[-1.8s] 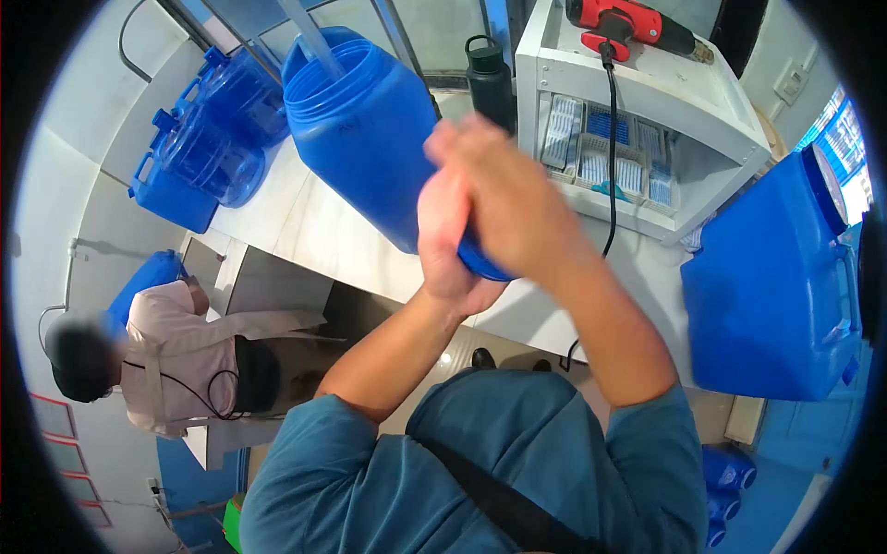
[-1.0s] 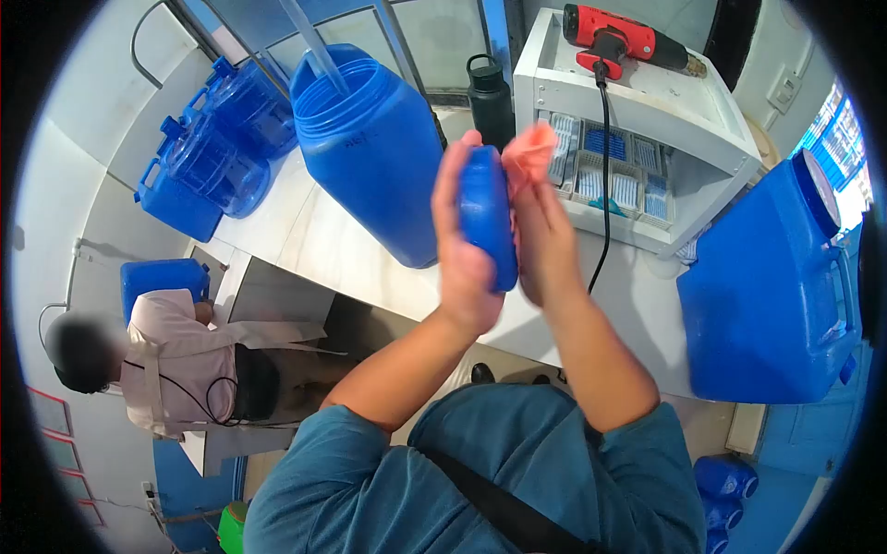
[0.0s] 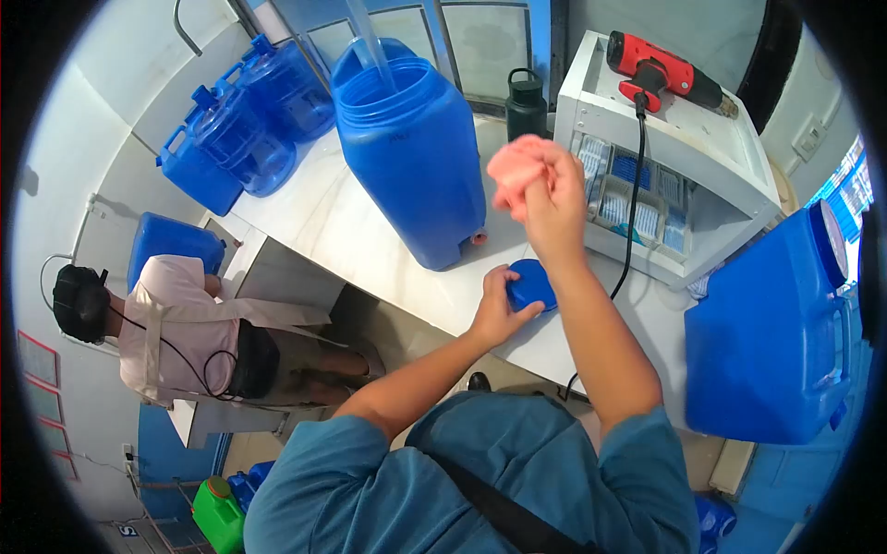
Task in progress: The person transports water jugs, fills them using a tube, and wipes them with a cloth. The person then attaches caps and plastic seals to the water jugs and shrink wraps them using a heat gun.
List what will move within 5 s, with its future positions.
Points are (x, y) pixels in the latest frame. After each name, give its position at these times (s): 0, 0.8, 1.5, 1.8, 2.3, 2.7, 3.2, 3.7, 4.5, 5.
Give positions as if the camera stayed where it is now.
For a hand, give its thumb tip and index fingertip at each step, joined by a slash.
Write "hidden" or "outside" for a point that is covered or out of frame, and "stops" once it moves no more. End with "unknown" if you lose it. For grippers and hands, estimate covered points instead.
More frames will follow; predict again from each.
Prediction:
blue wide-mouth water jug with spigot: (412, 155) (405, 149) (407, 149) (410, 155) (412, 154) (411, 164) (413, 159) (413, 154) (407, 150) (409, 129)
round blue jug cap: (531, 285) (515, 274) stops
pink cloth: (517, 170) (470, 137) (400, 140) (434, 212) (418, 223) (459, 188) (484, 223) (477, 108) (452, 65) (410, 171)
left hand: (534, 304)/(514, 271) (325, 96)/(354, 80) (327, 99)/(354, 83) (323, 99)/(350, 84) (321, 103)/(351, 87) (319, 103)/(353, 87) (318, 104)/(351, 88) (320, 105)/(349, 87) (322, 114)/(347, 90) (360, 173)/(333, 152)
right hand: (534, 166)/(525, 153) (485, 127)/(468, 109) (388, 183)/(378, 160) (438, 218)/(421, 216) (392, 248)/(382, 238) (460, 204)/(450, 201) (494, 193)/(491, 188) (477, 105)/(461, 103) (444, 72)/(434, 67) (378, 207)/(349, 191)

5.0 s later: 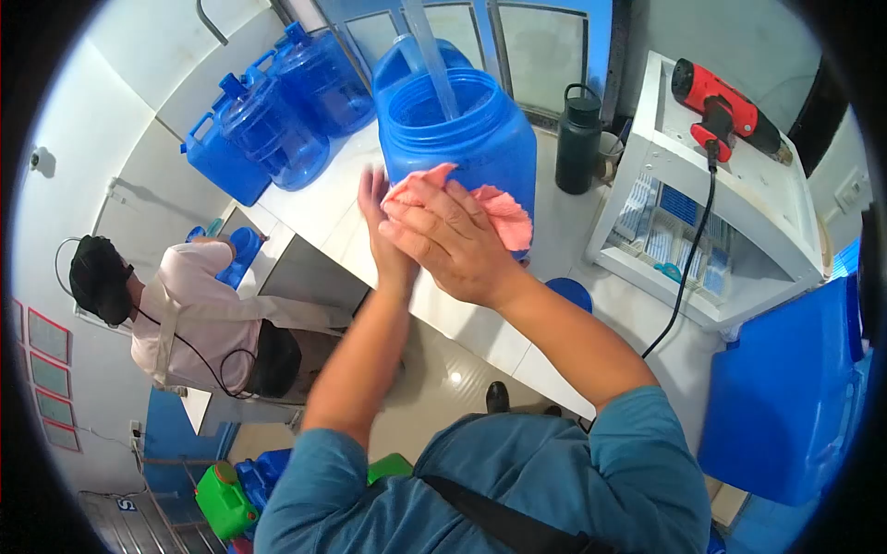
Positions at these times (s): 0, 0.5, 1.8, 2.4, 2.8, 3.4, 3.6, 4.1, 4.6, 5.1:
blue wide-mouth water jug with spigot: (462, 150) (462, 150) (473, 169) (467, 169) (462, 171) (463, 185) (463, 185) (460, 179) stops
pink cloth: (464, 205) (389, 169) (364, 102) (372, 143) (371, 138) (541, 241) (510, 110) (516, 191) (520, 234) (530, 160)
left hand: (405, 196)/(373, 167) (394, 184)/(368, 138) (369, 98)/(379, 91) (373, 145)/(359, 127) (377, 131)/(389, 126) (468, 301)/(421, 224) (415, 178)/(368, 128) (405, 171)/(379, 124) stops
right hand: (424, 241)/(394, 223) (520, 228)/(509, 206) (514, 160)/(520, 152) (529, 165)/(540, 138) (537, 245)/(552, 216) (535, 246)/(537, 215) (518, 90)/(503, 85) (540, 160)/(533, 136) (539, 200)/(529, 190) (528, 112)/(509, 122)

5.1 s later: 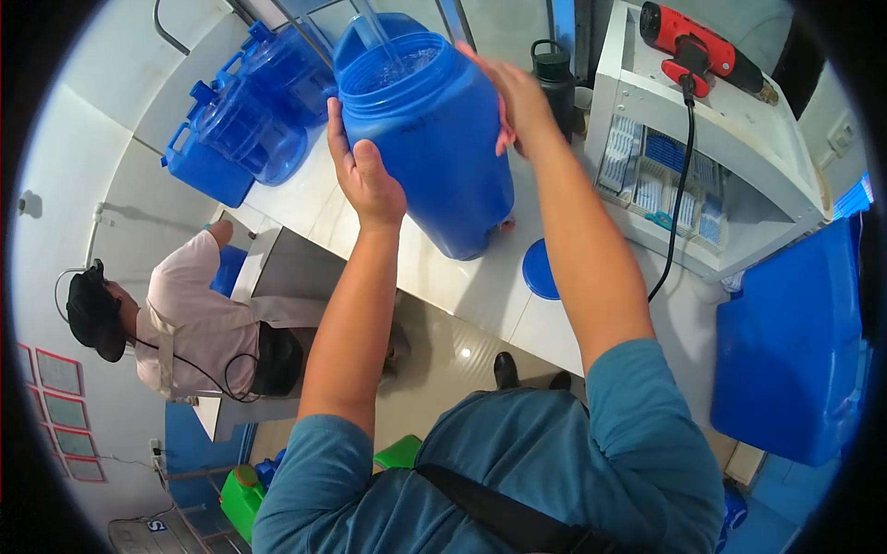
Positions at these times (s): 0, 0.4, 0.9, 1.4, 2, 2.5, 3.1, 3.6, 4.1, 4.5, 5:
round blue jug cap: (545, 270) (545, 270) (545, 270) (545, 270) (554, 263) (575, 279) (600, 308) (584, 313) (562, 312) (537, 291) (400, 51)
pink cloth: (499, 118) (481, 130) (495, 170) (513, 126) (652, 105) (754, 107) (775, 132) stops
printed plastic cap seal: hidden hidden hidden hidden hidden hidden hidden hidden (684, 207) (733, 293) (608, 326)
right hand: (486, 68)/(471, 81) (516, 75)/(487, 64) (504, 143)/(494, 120) (477, 68)/(469, 74) (517, 110)/(516, 98) (763, 89)/(771, 98) (658, 185)/(656, 185) (619, 150)/(619, 150) (730, 219)/(724, 211) (741, 293)/(746, 291) (617, 326)/(620, 304)

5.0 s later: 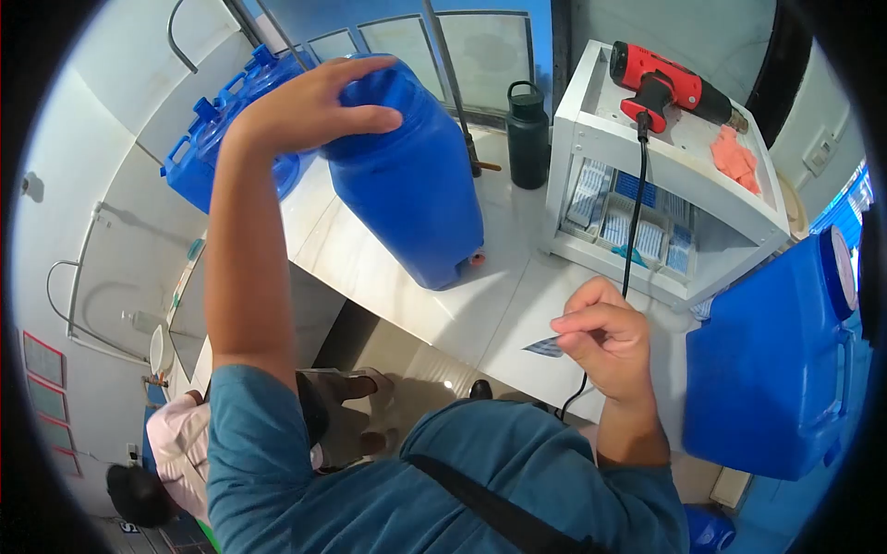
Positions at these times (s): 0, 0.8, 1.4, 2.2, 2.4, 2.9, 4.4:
red and black heat gun: (665, 83) (665, 83) (665, 83) (665, 83) (665, 83) (661, 81) (702, 230)
printed plastic cap seal: (550, 346) (584, 269) (464, 256) (357, 113) (359, 115) (361, 119) (390, 119)
left hand: (391, 123)/(381, 63) (513, 149)/(481, 76) (435, 288)/(427, 235) (333, 128)/(332, 119) (337, 108)/(343, 69) (364, 50)/(381, 25) (349, 153)/(426, 76)
right hand: (556, 345)/(558, 326) (607, 251)/(596, 232) (536, 259)/(544, 247) (387, 112)/(414, 96) (396, 112)/(392, 63) (639, 64)/(675, 82) (686, 319)/(684, 258)

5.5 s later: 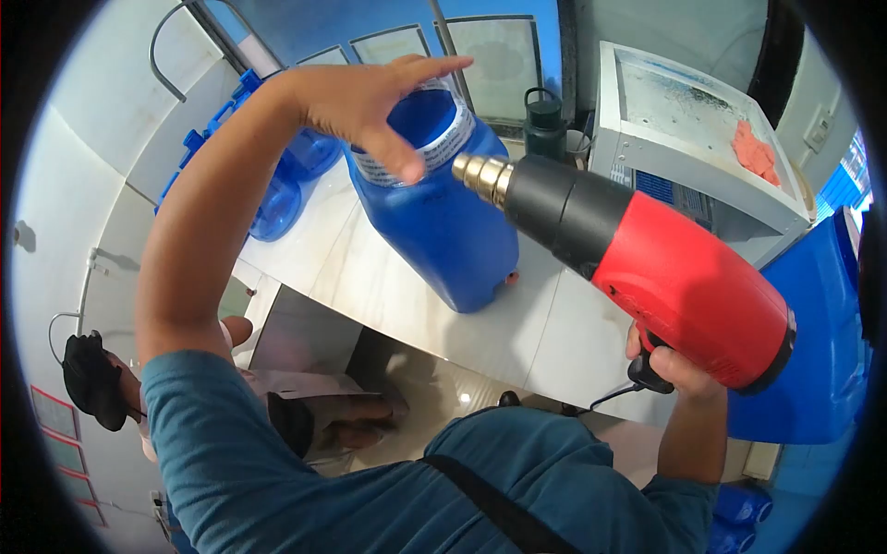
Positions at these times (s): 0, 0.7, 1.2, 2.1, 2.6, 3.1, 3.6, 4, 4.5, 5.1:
red and black heat gun: (651, 270) (656, 125) (695, 245) (632, 325) (665, 281) (706, 97) (690, 105) (690, 105) (682, 86) (673, 67)
printed plastic cap seal: (416, 143) (407, 143) (407, 143) (406, 147) (409, 139) (419, 142) (443, 119) (441, 129) (413, 145) (413, 145)
left hand: (412, 180)/(465, 62) (350, 51)/(401, 33) (359, 60)/(400, 43) (470, 125)/(424, 89) (470, 85)/(418, 80) (446, 159)/(451, 88) (469, 142)/(428, 89) (470, 148)/(414, 90) (371, 77)/(382, 58) (390, 181)/(320, 101)
right hand: (661, 356)/(648, 303) (691, 233)/(661, 160) (706, 366)/(706, 309) (645, 401)/(640, 370) (673, 358)/(662, 309) (712, 129)/(717, 111) (510, 58)/(504, 42) (431, 88)/(411, 92) (608, 73)/(621, 39) (704, 123)/(703, 122)

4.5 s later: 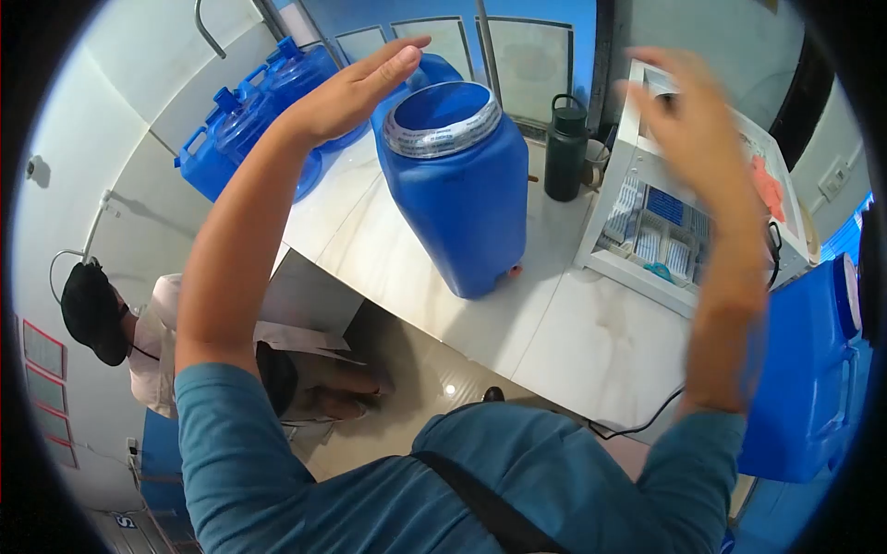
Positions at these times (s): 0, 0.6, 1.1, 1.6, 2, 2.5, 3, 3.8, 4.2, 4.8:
blue wide-mouth water jug with spigot: (455, 187) (455, 187) (455, 187) (455, 187) (455, 187) (458, 186) (492, 320) (537, 483) (573, 489) (702, 516)
round blue jug cap: (441, 109) (441, 109) (441, 109) (441, 109) (441, 109) (450, 115) (413, 266) (564, 487) (599, 492) (721, 507)
red and black heat gun: (700, 114) (695, 96) (623, 19) (707, 67) (760, 60) (698, 132) (680, 106) (680, 106) hidden hidden
printed plastic cap seal: (442, 127) (442, 127) (442, 127) (442, 127) (442, 127) (448, 131) (427, 281) (563, 487) (598, 492) (720, 508)
left hand: (418, 63)/(428, 46) (421, 158)/(363, 76) (413, 175)/(384, 87) (419, 186)/(390, 94) (375, 123)/(371, 78) (441, 93)/(431, 84) (441, 168)/(414, 164) (513, 493)/(512, 476) (566, 497)/(565, 479) (691, 513)/(699, 503)
right hand: (631, 92)/(648, 63) (716, 151)/(716, 151) (716, 168)/(658, 93) (814, 284)/(757, 155) (799, 188)/(759, 126) (719, 152)/(730, 124) (529, 434)/(532, 417) (610, 529)/(607, 525) outside outside

